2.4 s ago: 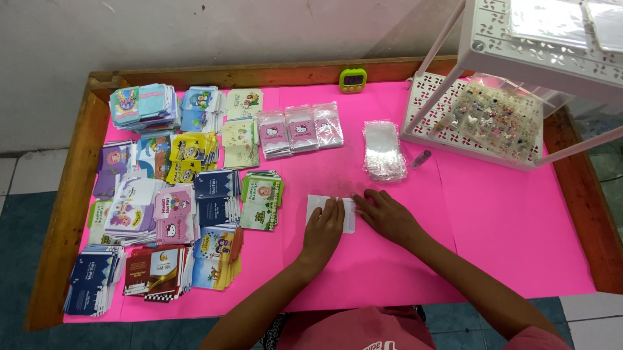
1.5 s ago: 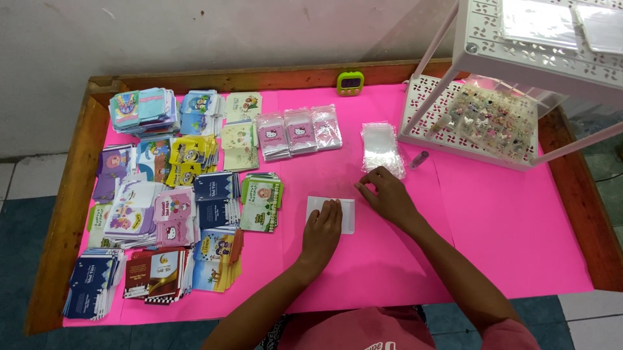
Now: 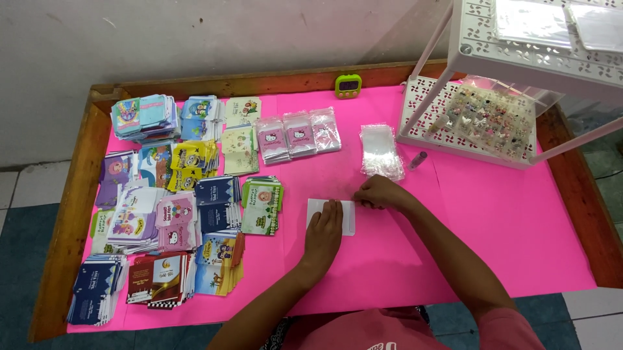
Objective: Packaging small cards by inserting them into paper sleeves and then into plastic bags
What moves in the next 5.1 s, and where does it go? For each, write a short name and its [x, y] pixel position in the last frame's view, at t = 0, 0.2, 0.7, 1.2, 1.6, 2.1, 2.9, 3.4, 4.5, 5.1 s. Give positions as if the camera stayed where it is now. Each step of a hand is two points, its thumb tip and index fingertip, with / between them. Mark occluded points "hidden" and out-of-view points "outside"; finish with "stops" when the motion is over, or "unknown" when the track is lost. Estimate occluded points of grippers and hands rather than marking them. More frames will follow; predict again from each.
pink Hello Kitty paper sleeve, white inside: [331, 217] [331, 217] [331, 216] [332, 215] [334, 217] [342, 171] [341, 174] stops
left hand: [333, 218]/[337, 205] [335, 217]/[337, 206] [334, 217]/[339, 205] [332, 215]/[340, 202] [324, 206]/[335, 195] [324, 194]/[298, 172] [342, 197]/[338, 195] [340, 196]/[337, 196] [340, 196]/[336, 191] [337, 197]/[327, 185]
right hand: [354, 198]/[362, 204] [344, 203]/[350, 208] [360, 199]/[366, 206] [359, 199]/[366, 204] [352, 213]/[356, 202] [351, 192]/[353, 189] [342, 196]/[348, 200] [346, 188]/[344, 198] [339, 197]/[346, 199] [349, 187]/[350, 203]

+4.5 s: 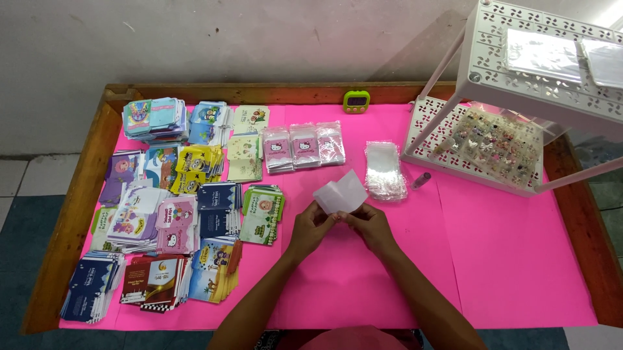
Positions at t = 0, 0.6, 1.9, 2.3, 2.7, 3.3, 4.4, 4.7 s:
pink Hello Kitty paper sleeve, white inside: [341, 194] [345, 194] [343, 206] [342, 207] [343, 208] [343, 207] [343, 212] [342, 215]
right hand: [339, 214]/[345, 216] [349, 205]/[349, 221] [344, 215]/[346, 211] [340, 217]/[345, 211] [339, 218]/[341, 211] [340, 220]/[342, 212] [343, 213]/[345, 210] [349, 207]/[349, 209]

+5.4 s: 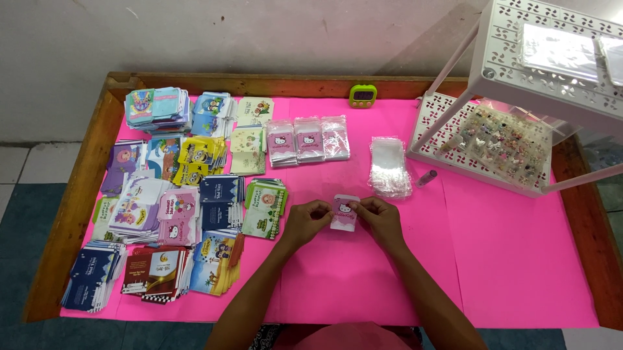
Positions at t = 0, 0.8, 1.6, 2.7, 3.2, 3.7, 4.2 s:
right hand: [351, 207]/[353, 208] [347, 214]/[350, 216] [345, 219]/[347, 215] [347, 216]/[350, 216] [349, 212]/[351, 213] stops

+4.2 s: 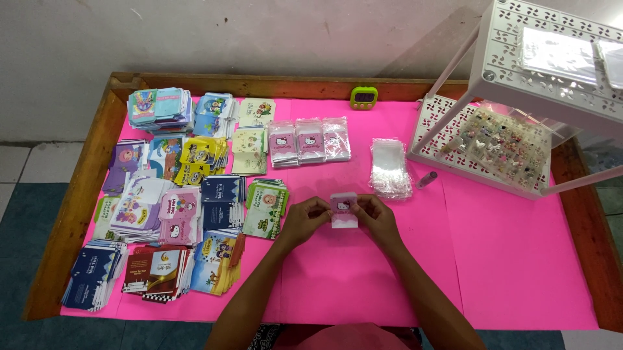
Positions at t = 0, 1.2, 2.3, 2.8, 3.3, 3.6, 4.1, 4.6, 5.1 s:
pink Hello Kitty paper sleeve, white inside: [344, 210] [338, 230] [316, 205] [342, 222] [339, 233] [323, 211] [345, 205] [340, 206] [341, 214]
left hand: [332, 212]/[333, 210] [335, 210]/[336, 209] [305, 191]/[306, 194] [342, 218]/[339, 212] [335, 209]/[334, 211] [307, 192]/[310, 193] [321, 198]/[322, 186] [325, 202]/[316, 183] [331, 207]/[325, 190]
right hand: [351, 207]/[351, 202] [345, 216]/[339, 219] [347, 223]/[351, 233] [345, 212]/[339, 215] [344, 220]/[343, 226] [350, 221]/[349, 227] [355, 211]/[352, 208] [364, 207]/[350, 207] [349, 210]/[347, 208]

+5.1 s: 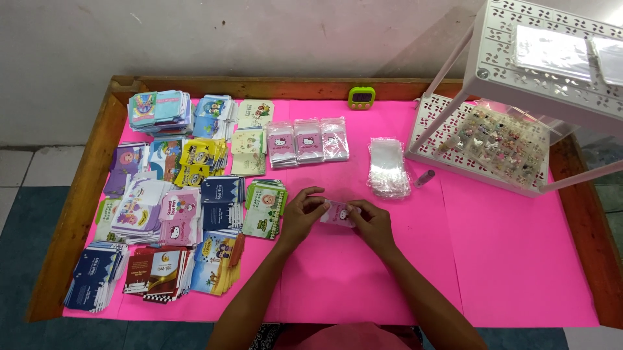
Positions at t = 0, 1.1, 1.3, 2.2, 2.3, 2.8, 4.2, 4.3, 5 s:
pink Hello Kitty paper sleeve, white inside: [339, 214] [344, 215] [344, 221] [341, 215] [341, 215] [346, 217] [340, 210] [341, 211] [332, 194]
small clear plastic bag: hidden [387, 164] [386, 170] [322, 192] [324, 192] [320, 194] [322, 191] [325, 192] [330, 192]
left hand: [329, 207]/[323, 190] [335, 212]/[338, 206] [344, 204]/[343, 195] [321, 190]/[315, 178] [321, 190]/[315, 179] [316, 189]/[309, 178] [328, 192]/[327, 181] [333, 194]/[331, 183] [338, 197]/[338, 196]
right hand: [347, 209]/[345, 208] [379, 185]/[392, 171] [374, 194]/[385, 176] [338, 217]/[350, 200] [335, 220]/[348, 202] [338, 219]/[351, 203] [344, 207]/[350, 198] [345, 206]/[353, 196] [347, 207]/[347, 204]

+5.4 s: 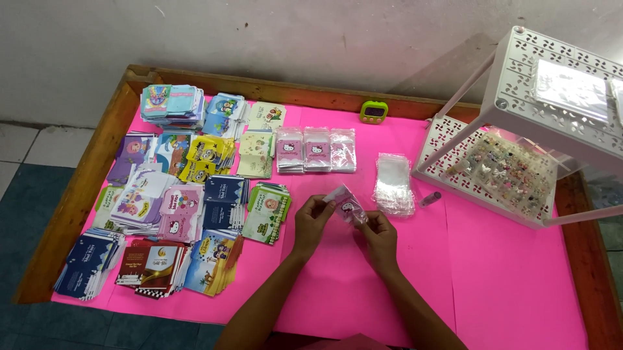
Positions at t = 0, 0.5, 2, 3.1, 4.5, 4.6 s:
pink Hello Kitty paper sleeve, white inside: [346, 205] [352, 205] [351, 203] [344, 210] [354, 204] [357, 211]
left hand: [333, 202]/[333, 200] [341, 206]/[338, 197] [337, 206]/[336, 204] [329, 206]/[331, 201] [342, 212]/[340, 208] [342, 215]/[342, 212]
right hand: [356, 219]/[358, 216] [356, 222]/[359, 211] [361, 217]/[363, 215] [386, 205]/[367, 203] [367, 211]/[365, 208] [363, 214]/[361, 211]

